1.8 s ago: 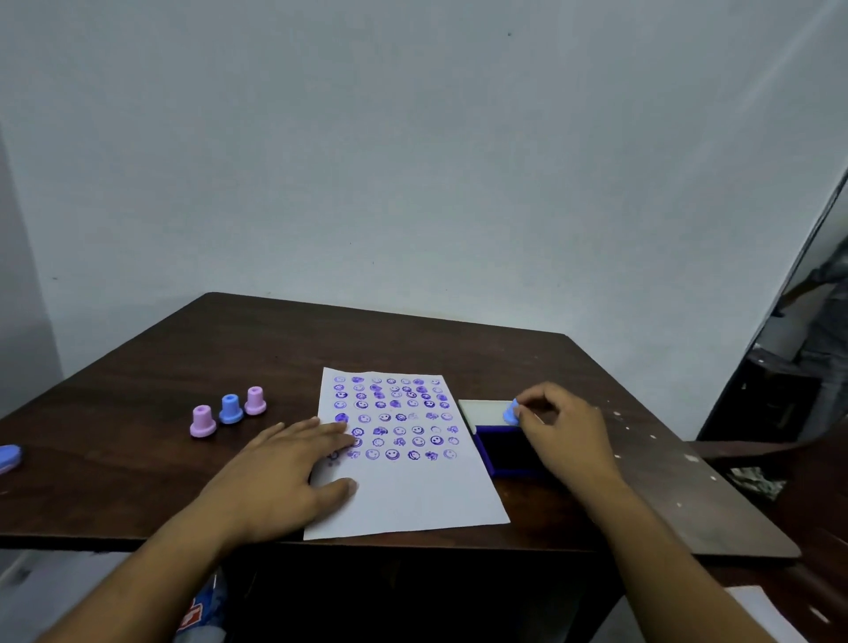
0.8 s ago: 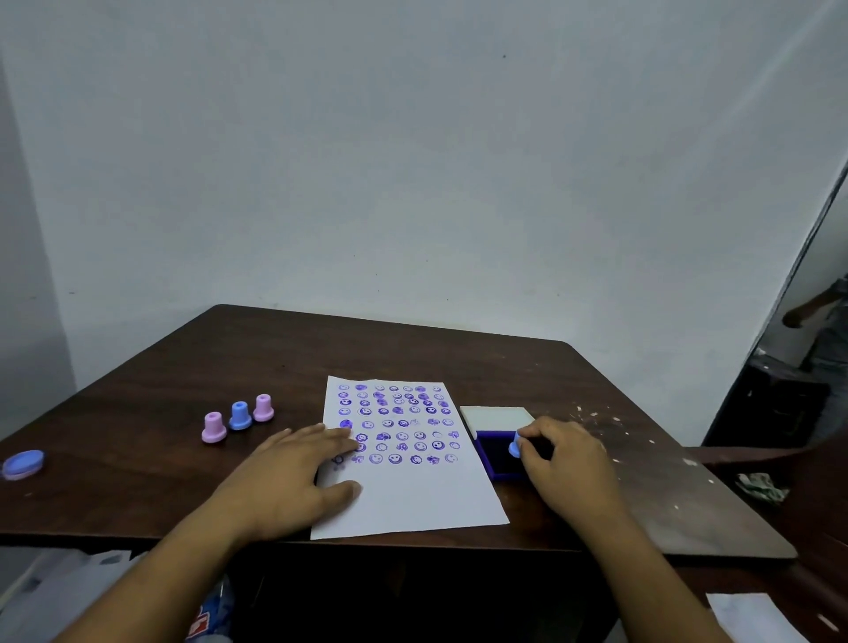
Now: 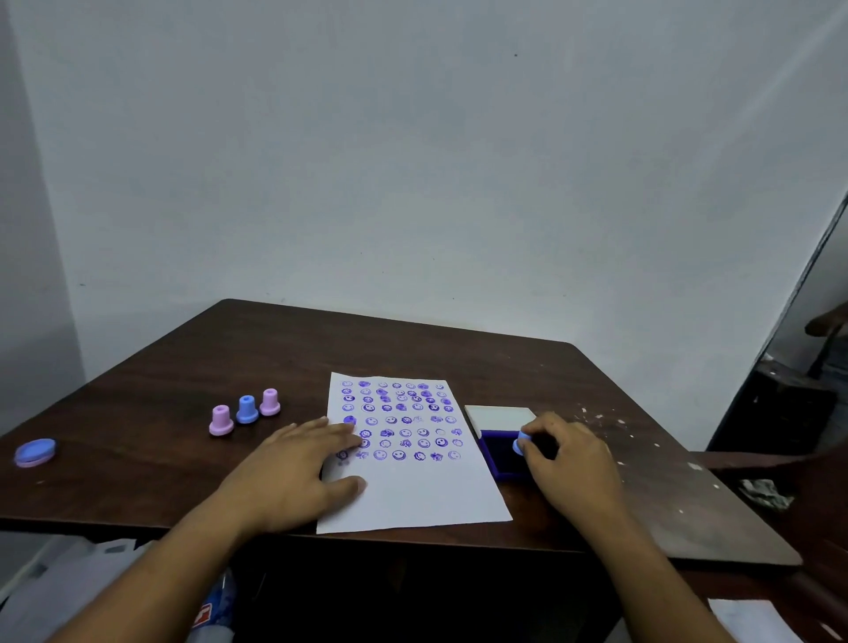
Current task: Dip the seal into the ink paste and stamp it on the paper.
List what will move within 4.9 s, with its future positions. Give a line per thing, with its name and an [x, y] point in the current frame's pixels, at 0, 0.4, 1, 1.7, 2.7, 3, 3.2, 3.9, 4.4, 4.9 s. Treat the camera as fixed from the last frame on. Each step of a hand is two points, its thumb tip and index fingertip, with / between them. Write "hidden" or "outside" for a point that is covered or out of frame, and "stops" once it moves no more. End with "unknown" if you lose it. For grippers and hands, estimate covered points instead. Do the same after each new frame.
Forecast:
small blue stamp: [522, 443] [473, 432] [470, 442] [469, 447] [478, 424] [411, 391] [356, 378] [291, 394] stops
right hand: [521, 442]/[524, 438] [472, 430]/[476, 429] [471, 439]/[473, 436] [470, 441]/[470, 441] [480, 423]/[482, 421] [411, 386]/[417, 386] [358, 376]/[365, 373] [298, 390]/[296, 365] [294, 394]/[294, 369] [301, 396]/[298, 368]

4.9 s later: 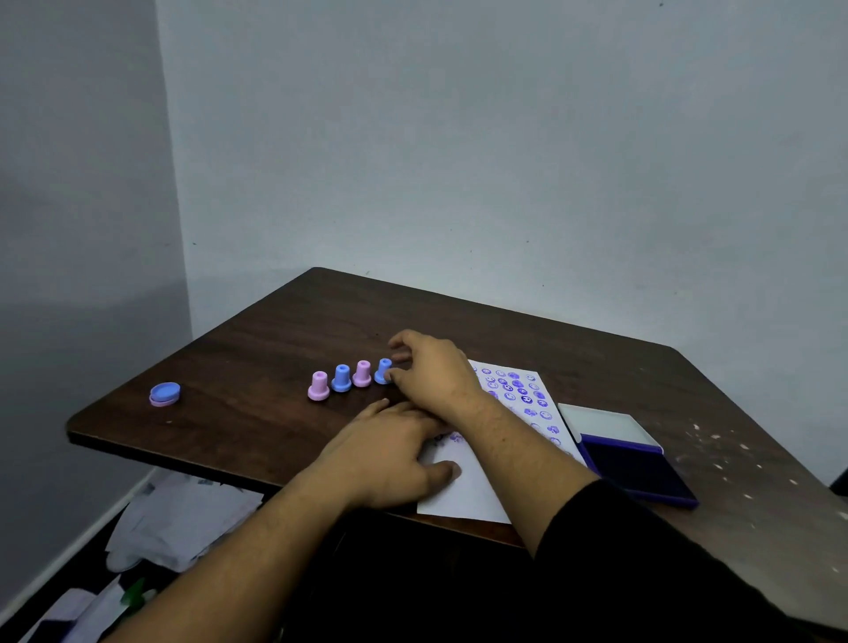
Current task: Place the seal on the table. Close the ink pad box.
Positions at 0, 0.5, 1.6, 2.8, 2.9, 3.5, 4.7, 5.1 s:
purple ink pad box with white lid: [627, 460] [627, 460] [653, 462] [670, 485] [667, 484] [678, 490] [544, 449] [539, 446]
right hand: [393, 372]/[391, 343] [503, 363]/[509, 345] [658, 443]/[661, 452] [725, 518]/[676, 472] [724, 525]/[675, 474] [683, 527]/[654, 443] [530, 473]/[531, 412] [529, 473]/[533, 414]

